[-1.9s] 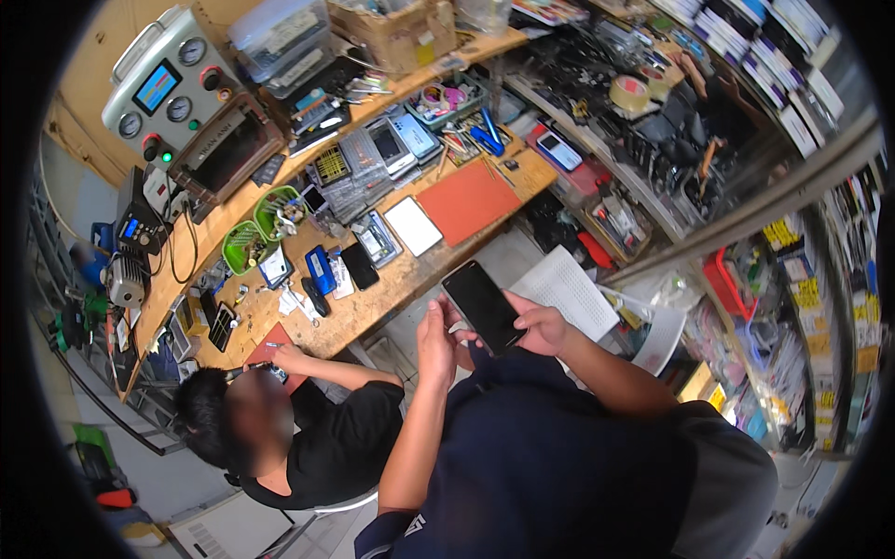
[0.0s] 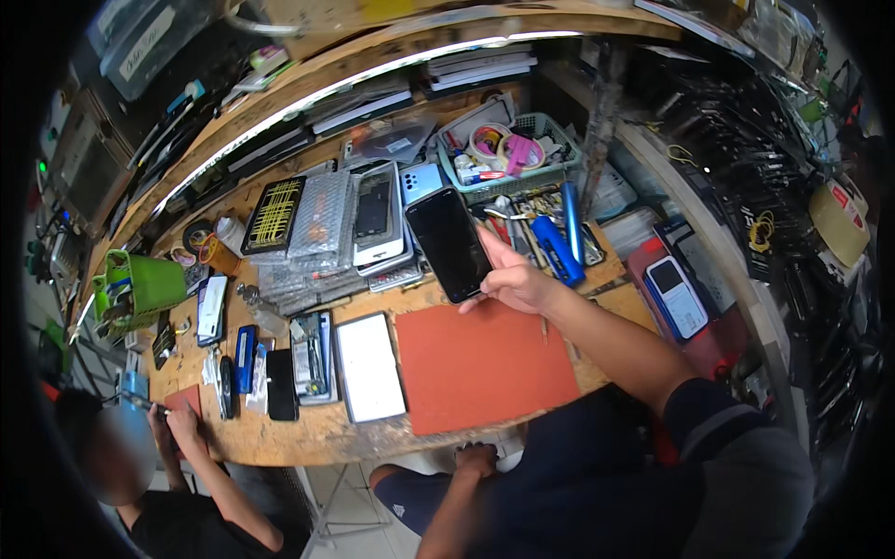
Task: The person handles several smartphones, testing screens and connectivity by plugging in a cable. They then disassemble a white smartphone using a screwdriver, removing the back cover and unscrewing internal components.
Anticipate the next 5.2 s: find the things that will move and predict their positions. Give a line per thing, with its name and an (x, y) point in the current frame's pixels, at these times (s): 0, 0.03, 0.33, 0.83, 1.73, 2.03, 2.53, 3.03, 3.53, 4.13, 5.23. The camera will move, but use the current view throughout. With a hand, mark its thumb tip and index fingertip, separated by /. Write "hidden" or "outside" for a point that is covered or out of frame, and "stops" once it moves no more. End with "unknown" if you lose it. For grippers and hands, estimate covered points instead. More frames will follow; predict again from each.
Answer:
black smartphone in dark case: (449, 245) (452, 246) (451, 228) (448, 250) (436, 254) (458, 261) (471, 259) (444, 254) (449, 252) (454, 252) (475, 264)
left hand: (506, 462)/(498, 457) (505, 458)/(497, 452) (371, 253)/(392, 254) (404, 219)/(434, 225) (390, 223)/(420, 226) (419, 223)/(440, 240) (432, 223)/(455, 235) (396, 221)/(424, 222) (398, 224)/(422, 221) (404, 225)/(434, 226) (437, 230)/(457, 239)
right hand: (482, 285)/(452, 221) (485, 287)/(455, 224) (478, 249)/(450, 211) (472, 279)/(453, 247) (473, 296)/(458, 238) (476, 255)/(473, 229) (483, 241)/(481, 240) (475, 298)/(456, 242) (473, 278)/(461, 246) (473, 275)/(468, 248) (484, 235)/(488, 239)

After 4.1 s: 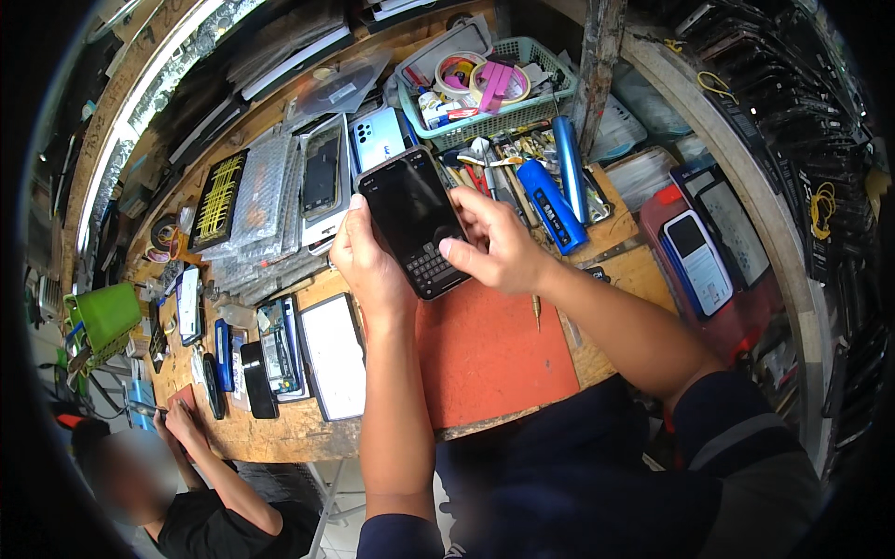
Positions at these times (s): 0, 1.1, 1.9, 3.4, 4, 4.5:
black smartphone in dark case: (417, 224) (444, 237) (405, 231) (394, 229) (436, 234) (414, 229)
left hand: (349, 199)/(388, 193) (390, 200)/(420, 207) (340, 196)/(372, 210) (327, 199)/(360, 193) (375, 194)/(409, 199) (348, 195)/(385, 194)
right hand: (444, 250)/(436, 215) (451, 200)/(459, 204) (450, 250)/(432, 229) (430, 257)/(414, 215) (435, 243)/(435, 189) (442, 261)/(424, 205)

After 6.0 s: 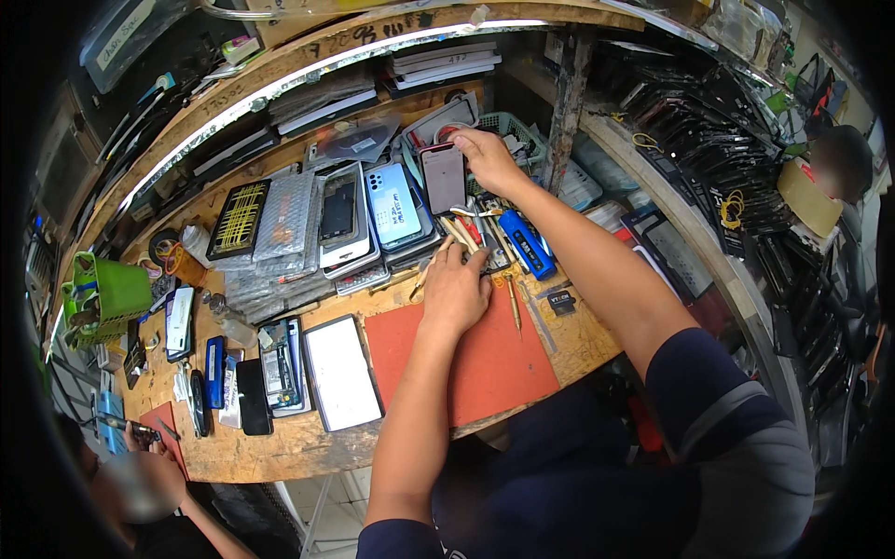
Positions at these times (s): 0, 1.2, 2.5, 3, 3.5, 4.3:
left hand: (481, 271)/(478, 254) (480, 266)/(472, 245) (502, 264)/(485, 240) (499, 223)/(454, 203) (496, 223)/(456, 207) (512, 222)/(497, 211)
right hand: (451, 137)/(446, 139) (462, 134)/(454, 138) (589, 315)/(608, 289) (595, 310)/(606, 293) (601, 310)/(607, 300) (603, 309)/(608, 300)

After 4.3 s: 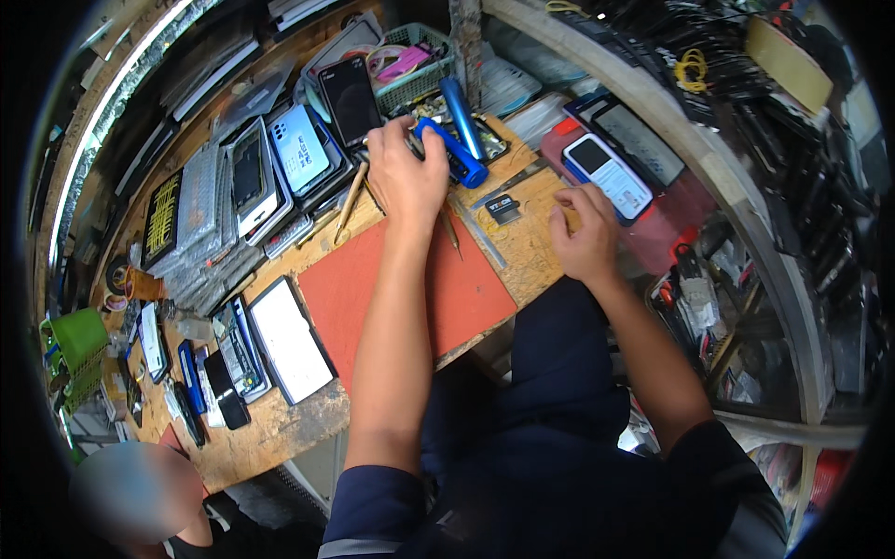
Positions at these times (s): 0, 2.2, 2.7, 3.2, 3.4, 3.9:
smartphone with pink portrait wallpaper: hidden outside outside hidden outside (630, 421)
white phone tray: hidden outside outside outside outside (619, 420)
right hand: (557, 210)/(562, 198) outside outside unknown

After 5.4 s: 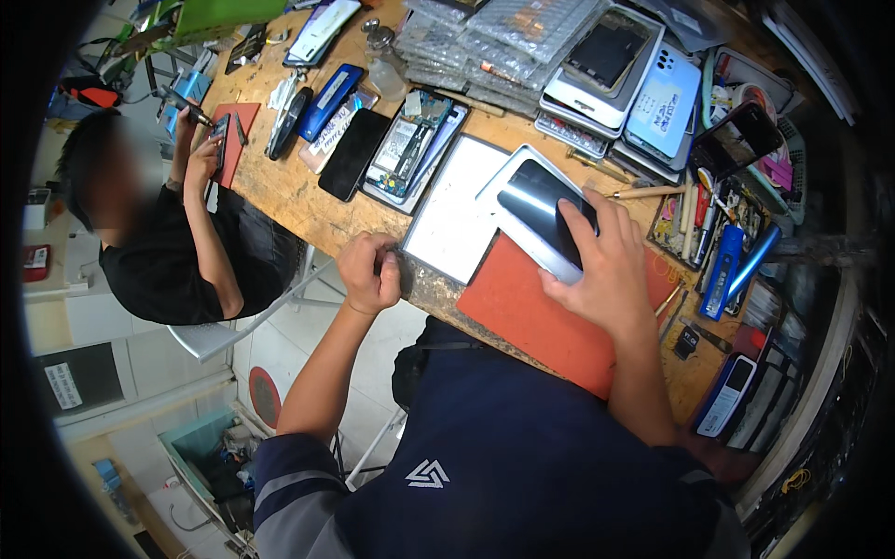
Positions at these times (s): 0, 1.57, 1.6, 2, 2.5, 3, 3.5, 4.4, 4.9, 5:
smartphone with pink portrait wallpaper: (548, 210) (542, 207) (540, 207) (539, 206) (539, 209) (553, 233) (553, 233) (553, 227) (562, 226) (569, 228)
white phone tray: (541, 219) (540, 220) (540, 221) (546, 222) (549, 228) (558, 260) stops
left hand: (390, 253)/(391, 242) (392, 417)/(396, 414) (392, 413)/(395, 410) (390, 373)/(390, 370) (372, 366)/(367, 365) (521, 251)/(532, 238) (528, 254)/(541, 242) (499, 209)/(507, 176) (555, 215)/(552, 159) (569, 215)/(566, 159)
right hand: (556, 266)/(570, 204) (538, 271)/(559, 206) (536, 271)/(558, 206) (526, 265)/(551, 199) (527, 270)/(551, 203) (585, 249)/(613, 197) (749, 134)/(769, 108) (571, 282)/(597, 247) (565, 280)/(595, 254) (565, 279)/(595, 254)

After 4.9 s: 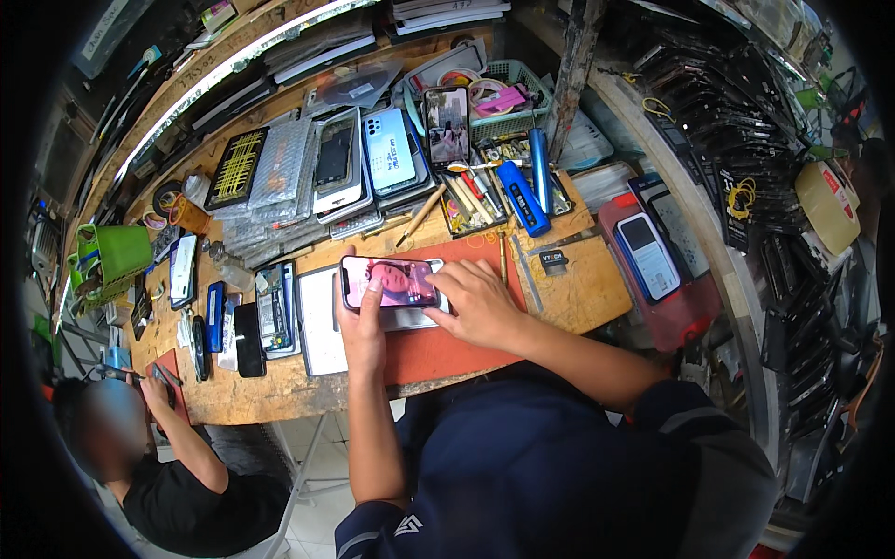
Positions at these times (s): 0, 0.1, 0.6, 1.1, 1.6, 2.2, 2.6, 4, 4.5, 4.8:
smartphone with pink portrait wallpaper: (390, 282) (396, 280) (339, 224) (362, 247) (366, 246) (362, 247) (365, 246) (377, 247) (385, 254) (394, 257)
left hand: (373, 278)/(352, 249) (382, 271)/(360, 242) (269, 194)/(338, 173) (303, 202)/(367, 197) (308, 202)/(371, 198) (304, 204)/(366, 200) (307, 203)/(369, 198) (318, 202)/(383, 202) (325, 201)/(395, 199) (318, 208)/(403, 199)
right hand: (431, 314)/(430, 279) (430, 313)/(430, 280) (411, 256)/(410, 239) (424, 296)/(395, 255) (430, 320)/(398, 281) (433, 301)/(409, 262) (428, 322)/(397, 287) (428, 319)/(391, 283) (431, 302)/(398, 261) (427, 280)/(410, 241)

